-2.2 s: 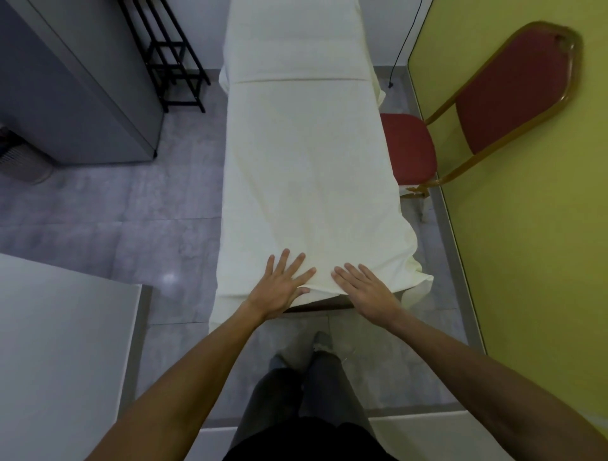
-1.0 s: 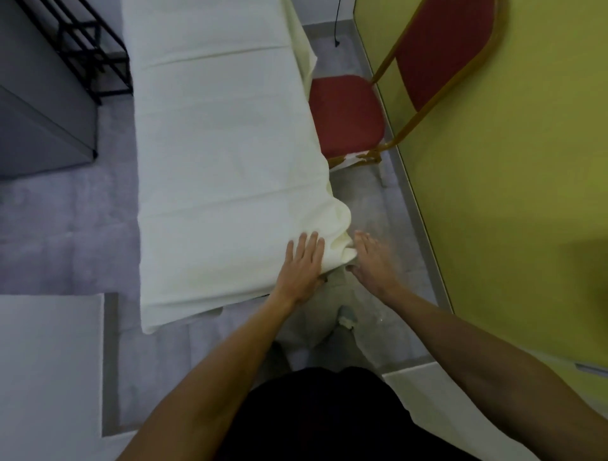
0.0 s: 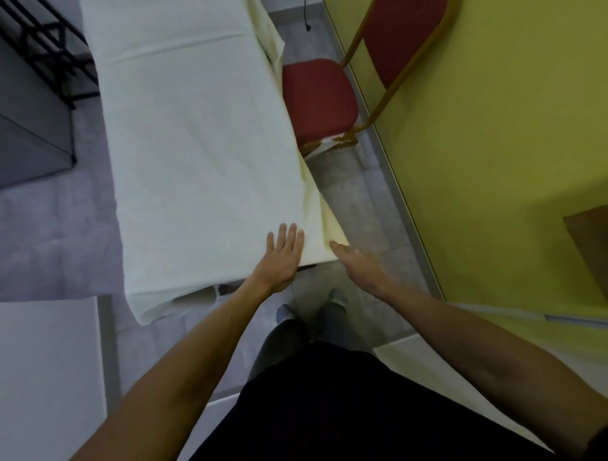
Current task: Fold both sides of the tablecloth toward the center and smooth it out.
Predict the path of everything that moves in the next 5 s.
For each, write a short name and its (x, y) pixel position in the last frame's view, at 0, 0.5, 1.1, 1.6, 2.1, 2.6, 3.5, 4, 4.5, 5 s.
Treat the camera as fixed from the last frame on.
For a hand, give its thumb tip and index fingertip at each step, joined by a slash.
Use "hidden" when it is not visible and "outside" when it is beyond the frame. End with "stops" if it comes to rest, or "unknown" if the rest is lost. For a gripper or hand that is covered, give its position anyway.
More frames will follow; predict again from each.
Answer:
cream tablecloth: (192, 103) (192, 108) (192, 103) (197, 102) (193, 101) (167, 108) (155, 114) (164, 102) (175, 98) (175, 95)
left hand: (293, 260)/(298, 230) (312, 277)/(297, 238) (312, 240)/(302, 216) (298, 238)/(303, 217) (292, 244)/(274, 214) (184, 275)/(164, 250) (165, 308)/(148, 277) (179, 248)/(167, 223) (195, 247)/(190, 221) (281, 245)/(297, 217)
right hand: (345, 261)/(334, 240) (339, 279)/(341, 241) (312, 243)/(312, 211) (322, 240)/(315, 210) (300, 245)/(302, 199) (241, 261)/(230, 224) (201, 280)/(210, 250) (215, 229)/(230, 204) (222, 225)/(242, 205) (312, 244)/(336, 232)

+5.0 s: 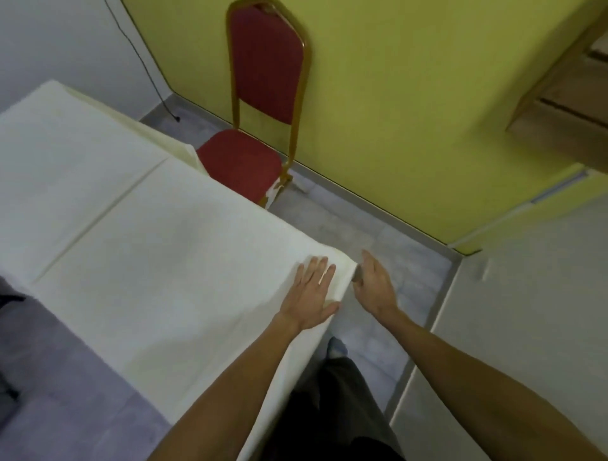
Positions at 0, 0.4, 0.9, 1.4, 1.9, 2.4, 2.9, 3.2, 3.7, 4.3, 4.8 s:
cream tablecloth: (143, 247) (173, 235) (185, 222) (190, 217) (195, 220) (195, 228) (199, 225) (193, 228) (192, 230) (196, 230) (188, 225)
left hand: (337, 303)/(328, 269) (360, 283)/(360, 254) (364, 268)/(353, 264) (362, 269)/(354, 270) (360, 267)/(352, 271) (358, 268)/(351, 269) (359, 267)/(354, 268) (359, 268)/(350, 269) (360, 271)/(352, 270) (363, 269)/(344, 244) (360, 272)/(344, 246)
right hand: (356, 281)/(365, 256) (367, 280)/(365, 279) (374, 278)/(374, 272) (384, 285)/(382, 281) (366, 277)/(362, 279) (389, 301)/(380, 293) (360, 279)/(356, 276) (371, 291)/(368, 291) (354, 309)/(354, 294) (332, 280)/(340, 274) (353, 237)/(353, 231)

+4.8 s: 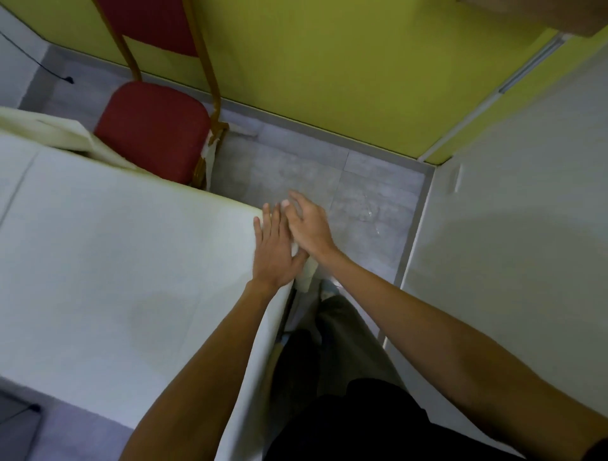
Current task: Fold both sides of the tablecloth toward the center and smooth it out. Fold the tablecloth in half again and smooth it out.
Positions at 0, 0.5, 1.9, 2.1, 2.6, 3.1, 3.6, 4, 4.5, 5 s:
cream tablecloth: (62, 252) (40, 277) (13, 297) (21, 296) (1, 308) (0, 300) outside (10, 308) (5, 340) (8, 343)
left hand: (307, 239)/(285, 210) (233, 269)/(204, 258) (185, 389)/(152, 383) (187, 405)/(150, 393) (158, 407)/(157, 374) (155, 409)/(151, 369) outside/(217, 436) (208, 460)/(229, 443) outside/(227, 451) outside/(233, 452)
right hand: (289, 201)/(290, 192) (226, 256)/(223, 224) (184, 366)/(170, 332) (194, 340)/(190, 302) (173, 405)/(196, 375) (179, 406)/(201, 376) (200, 448)/(242, 438) outside/(228, 455) outside/(228, 453) outside

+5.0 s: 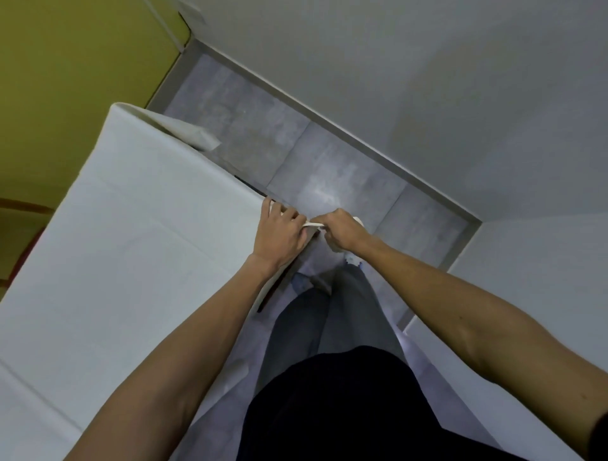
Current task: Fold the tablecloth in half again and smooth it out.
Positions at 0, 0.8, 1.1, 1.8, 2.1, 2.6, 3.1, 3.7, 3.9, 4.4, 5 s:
cream tablecloth: (62, 347) (73, 336) (79, 336) (82, 333) (90, 325) (91, 348) (68, 374) (76, 386) (71, 392) (67, 395) (49, 419)
left hand: (308, 224)/(298, 224) (308, 219)/(296, 227) (305, 218)/(297, 211) (299, 233)/(302, 229) (299, 231)/(303, 223) (294, 243)/(280, 212) (248, 264)/(222, 251) (189, 358)/(161, 348) (158, 401)/(132, 388) (127, 432)/(99, 424) outside
right hand: (331, 230)/(319, 234) (347, 213)/(340, 206) (318, 197)/(320, 193) (278, 208)/(274, 224) (279, 200)/(278, 214) (274, 196)/(268, 215) (244, 250)/(230, 227) (202, 336)/(189, 303) (173, 370)/(161, 338) (130, 420)/(123, 393) (127, 432)/(111, 397)

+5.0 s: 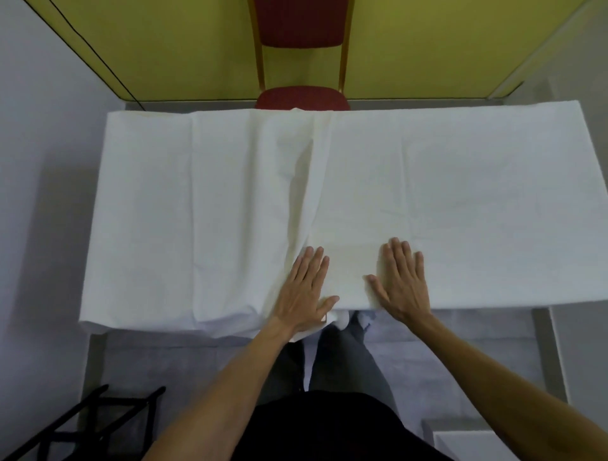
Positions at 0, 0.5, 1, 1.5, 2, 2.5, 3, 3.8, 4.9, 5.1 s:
cream tablecloth: (347, 209) (350, 206) (349, 207) (346, 205) (341, 205) (336, 209) (335, 201) (340, 189) (329, 206) (317, 205)
left hand: (334, 294)/(323, 257) (305, 277)/(288, 244) (280, 279)/(267, 245) (292, 257)/(281, 228) (271, 255)/(257, 225) (270, 232)/(259, 204) (290, 165)/(280, 140) (282, 120)/(269, 104) (235, 218)/(220, 192) (216, 219)/(202, 193)
right hand: (372, 276)/(392, 245) (332, 264)/(349, 236) (332, 264)/(349, 235) (307, 254)/(321, 228) (304, 252)/(321, 223) (308, 226)/(328, 201) (316, 162)/(331, 139) (309, 123)/(321, 109) (268, 219)/(285, 195) (268, 220)/(283, 194)

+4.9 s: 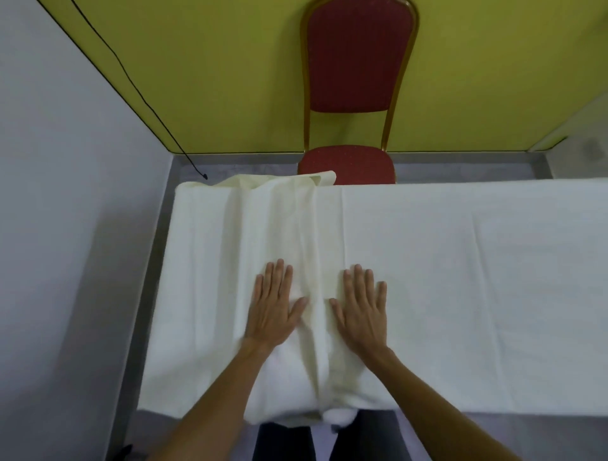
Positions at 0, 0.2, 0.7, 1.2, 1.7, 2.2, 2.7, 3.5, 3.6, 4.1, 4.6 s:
cream tablecloth: (404, 290) (393, 291) (385, 297) (385, 296) (384, 299) (367, 301) (345, 296) (361, 286) stops
left hand: (302, 297)/(285, 268) (282, 298)/(267, 269) (275, 333)/(261, 299) (264, 370)/(248, 336) (207, 377)/(196, 339) (179, 390)/(167, 349) (203, 338)/(185, 302) (227, 248)/(210, 225) (259, 238)/(247, 216) (260, 207)/(239, 189) (255, 209)/(236, 192)
right hand: (336, 300)/(352, 273) (336, 301)/(351, 273) (314, 320)/(334, 291) (317, 353)/(332, 323) (313, 360)/(332, 330) (290, 370)/(309, 335) (249, 336)/(267, 303) (307, 255)/(327, 230) (306, 242)/(324, 218) (342, 203)/(362, 186) (389, 204)/(411, 191)

